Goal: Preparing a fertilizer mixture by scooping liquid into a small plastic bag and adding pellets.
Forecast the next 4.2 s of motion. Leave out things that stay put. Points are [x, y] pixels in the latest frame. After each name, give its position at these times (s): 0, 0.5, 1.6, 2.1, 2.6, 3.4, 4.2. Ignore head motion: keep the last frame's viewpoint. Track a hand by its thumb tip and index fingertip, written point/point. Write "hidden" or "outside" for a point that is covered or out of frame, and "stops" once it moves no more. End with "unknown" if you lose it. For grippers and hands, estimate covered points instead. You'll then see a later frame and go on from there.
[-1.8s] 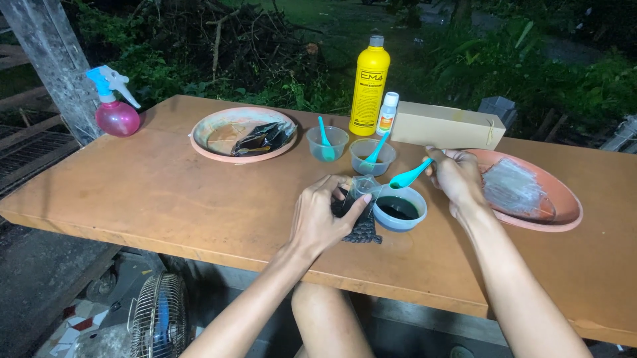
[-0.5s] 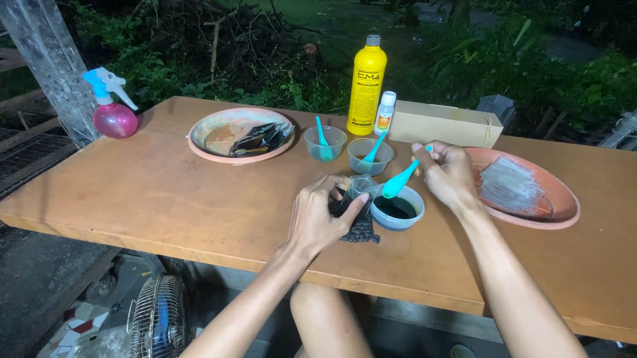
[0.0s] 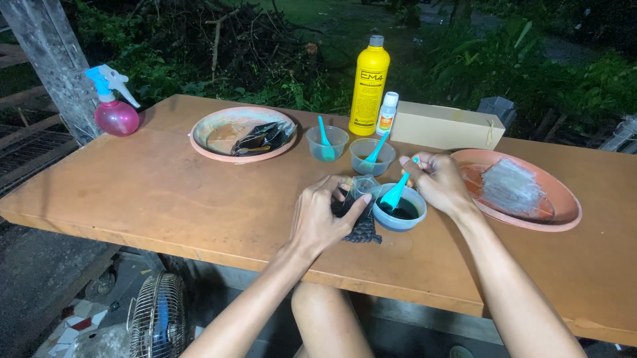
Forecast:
teal plastic spoon: [398, 188] [412, 169] [409, 183] [408, 182] [405, 183] [402, 181] [395, 203]
right hand: [405, 160]/[404, 178] [429, 145]/[423, 157] [423, 154]/[418, 167] [419, 153]/[415, 167] [412, 153]/[411, 170] [411, 150]/[412, 168] [406, 162]/[411, 151]

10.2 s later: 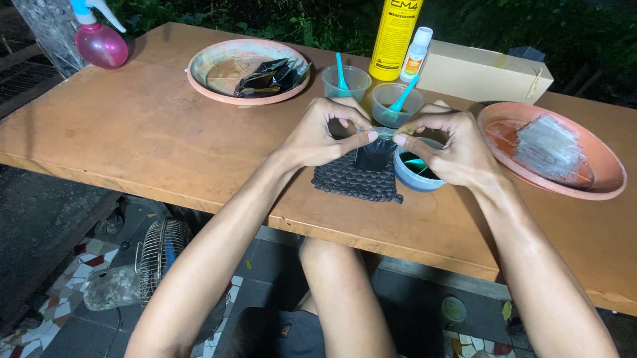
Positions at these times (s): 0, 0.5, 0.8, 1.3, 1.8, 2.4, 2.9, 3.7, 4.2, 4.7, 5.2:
small plastic bag of dark liquid: [376, 150] [377, 151] [375, 152] [374, 152] [375, 153] [376, 151] [376, 150] [376, 151] [377, 151] [328, 53] [257, 24]
left hand: [372, 138]/[377, 136] [372, 137]/[377, 135] [374, 137]/[379, 135] [374, 138]/[379, 136] [374, 139]/[380, 135] [370, 136]/[371, 137] [369, 136]/[370, 135] [370, 137]/[374, 136] [371, 136]/[373, 137] [329, 27]/[325, 32] outside/[238, 8]
right hand: [398, 140]/[397, 136] [398, 139]/[398, 136] [390, 140]/[390, 132] [387, 139]/[386, 134] [387, 138]/[385, 135] [388, 138]/[388, 135] [394, 136]/[394, 135] [398, 136]/[399, 133] [441, 102]/[446, 90] [460, 94]/[459, 96] [456, 97]/[454, 96]

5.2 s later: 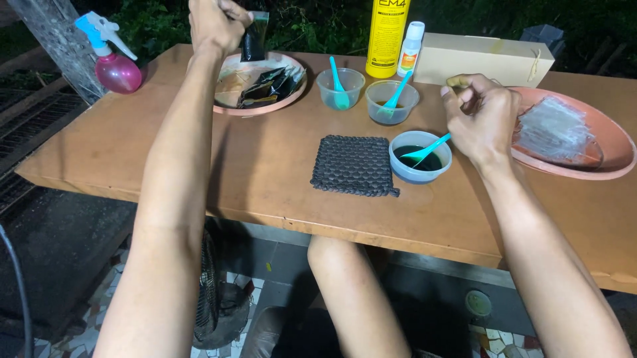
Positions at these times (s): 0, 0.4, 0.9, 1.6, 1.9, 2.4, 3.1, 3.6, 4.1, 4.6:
small plastic bag of dark liquid: [255, 37] [251, 56] [260, 63] [260, 70] [262, 71] [264, 70] [258, 75] stops
left hand: [237, 16]/[235, 25] [238, 44]/[247, 45] [255, 50]/[253, 55] [254, 71]/[263, 65] [252, 74]/[263, 69] [272, 62]/[264, 68] [377, 116]/[370, 96] [371, 123]/[362, 118] [364, 119]/[362, 108] [335, 95]/[332, 78]
right hand: [448, 88]/[447, 87] [445, 90]/[445, 89] [444, 91]/[445, 91] [444, 92]/[444, 93] [444, 92]/[445, 93] [451, 91]/[452, 93] [490, 84]/[488, 87] [545, 83]/[548, 75] [555, 131]/[568, 121] [557, 134]/[567, 120]

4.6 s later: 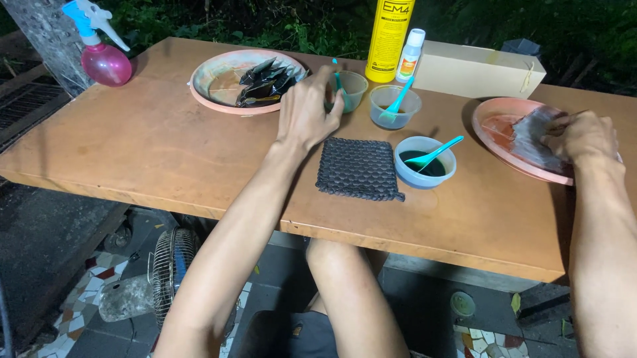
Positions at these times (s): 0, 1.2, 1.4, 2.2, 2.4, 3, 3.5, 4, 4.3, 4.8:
empty clear plastic bag: hidden hidden hidden [540, 130] [542, 129] [544, 126] [553, 110] [573, 94] [537, 105] [524, 109]
left hand: [337, 94]/[334, 76] [349, 106]/[345, 80] [349, 106]/[345, 81] [348, 108]/[344, 83] [349, 108]/[343, 83] [349, 108]/[346, 86] [348, 109]/[344, 86] [346, 108]/[342, 85] [346, 106]/[342, 85] [349, 105]/[349, 84]
right hand: [541, 139]/[550, 126] [552, 140]/[559, 123] [557, 140]/[562, 122] [558, 135]/[558, 116] [567, 126]/[557, 121] [551, 129]/[564, 111] [571, 107]/[583, 107] [599, 81]/[601, 90] [553, 87]/[553, 93] [526, 88]/[538, 92]

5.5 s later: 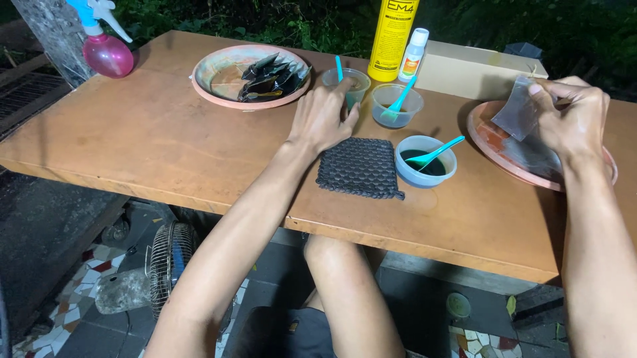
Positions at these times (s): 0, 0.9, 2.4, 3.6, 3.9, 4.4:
empty clear plastic bag: [521, 108] [543, 114] [389, 102] [377, 110] [382, 108] [387, 102]
left hand: [354, 105]/[353, 81] [354, 105]/[353, 81] [374, 96]/[379, 81] [373, 106]/[381, 82] [377, 112]/[387, 91] [381, 115]/[394, 93]
right hand: [536, 86]/[532, 80] [524, 85]/[549, 92] [378, 101]/[378, 91] [379, 124]/[381, 124] [392, 117]/[398, 114] [393, 115]/[399, 94]

